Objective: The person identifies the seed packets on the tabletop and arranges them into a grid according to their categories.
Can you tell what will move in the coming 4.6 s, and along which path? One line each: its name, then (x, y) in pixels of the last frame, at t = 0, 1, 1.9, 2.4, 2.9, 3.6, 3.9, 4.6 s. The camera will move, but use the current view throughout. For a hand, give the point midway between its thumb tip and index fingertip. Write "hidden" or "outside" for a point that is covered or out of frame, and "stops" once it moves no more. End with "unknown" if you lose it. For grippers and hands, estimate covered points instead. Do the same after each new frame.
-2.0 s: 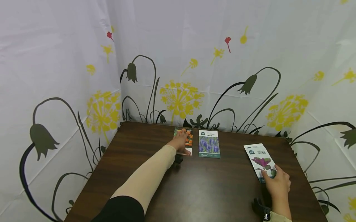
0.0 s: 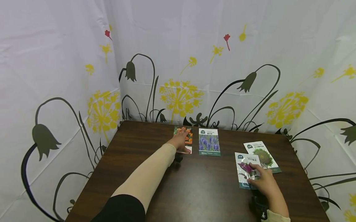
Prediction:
purple flower seed packet: (249, 171) (237, 173) (230, 177) (223, 180) (212, 182) (202, 182) (199, 182) (190, 179)
right hand: (240, 171) (228, 174) (220, 178) (214, 178) (204, 180) (193, 181) (192, 180) (184, 181)

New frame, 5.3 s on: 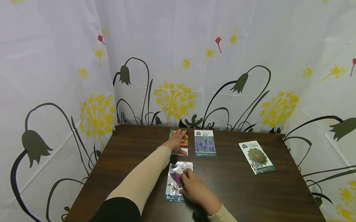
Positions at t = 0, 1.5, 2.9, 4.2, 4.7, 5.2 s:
right hand: (173, 182) (166, 183) (178, 176) (232, 161) (240, 161) (247, 158)

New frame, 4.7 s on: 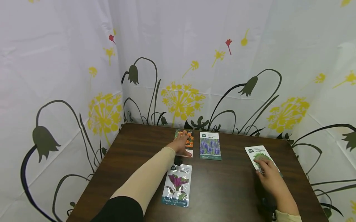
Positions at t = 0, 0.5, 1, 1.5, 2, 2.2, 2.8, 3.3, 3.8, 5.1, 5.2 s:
green sunflower seed packet: (263, 162) (262, 162) (262, 162) (261, 163) (261, 164) (261, 164) (259, 167) (257, 170) (253, 174) (242, 180) (239, 181)
right hand: (246, 165) (254, 163) (253, 165) (249, 164) (248, 165) (248, 165) (246, 167) (242, 169) (240, 173) (228, 180) (225, 181)

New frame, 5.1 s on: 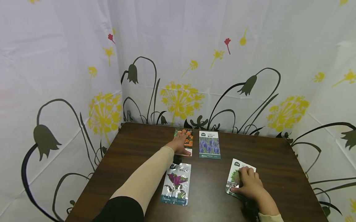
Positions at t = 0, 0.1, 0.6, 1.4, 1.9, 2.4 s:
green sunflower seed packet: (240, 179) (238, 179) (229, 182) (218, 185) (212, 186) (209, 186)
right hand: (227, 179) (224, 179) (215, 181) (205, 185) (198, 187) (195, 189)

